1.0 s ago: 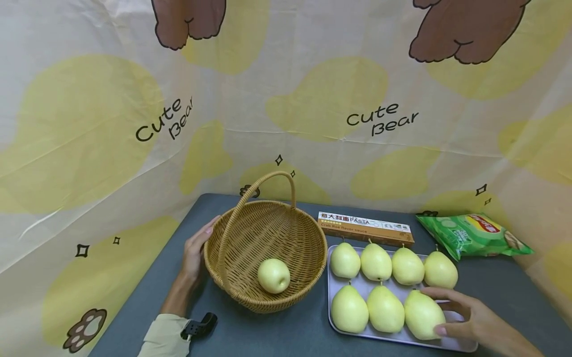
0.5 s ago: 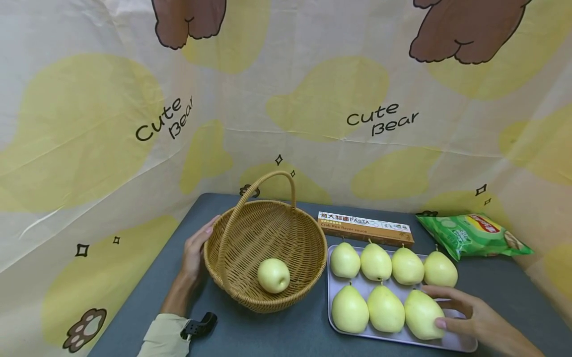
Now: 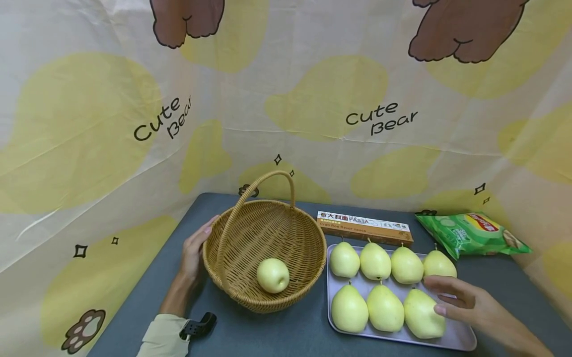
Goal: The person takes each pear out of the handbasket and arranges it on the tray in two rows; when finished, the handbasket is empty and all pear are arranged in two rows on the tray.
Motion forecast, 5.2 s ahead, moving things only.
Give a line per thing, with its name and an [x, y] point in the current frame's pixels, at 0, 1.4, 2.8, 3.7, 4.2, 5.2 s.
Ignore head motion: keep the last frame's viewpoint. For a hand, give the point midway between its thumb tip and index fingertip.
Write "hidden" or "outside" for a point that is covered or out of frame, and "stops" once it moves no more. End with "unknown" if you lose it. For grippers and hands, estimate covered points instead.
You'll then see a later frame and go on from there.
right hand: [429, 291] [349, 245] [278, 228] [265, 222] [262, 231] [262, 248]

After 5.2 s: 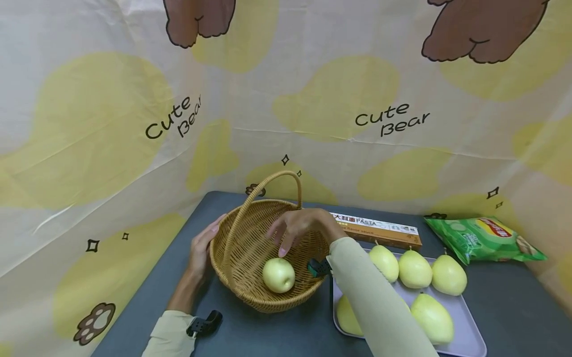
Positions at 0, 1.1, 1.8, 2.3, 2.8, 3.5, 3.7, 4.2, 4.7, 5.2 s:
yellow-green pear: [279, 275] [278, 275] [275, 271] [269, 249] [278, 240] [308, 242] [321, 244] [355, 254] [395, 266] [430, 281]
right hand: [268, 247] [267, 266] [264, 265] [261, 243] [272, 232] [306, 238] [320, 240] [358, 248] [399, 262] [436, 275]

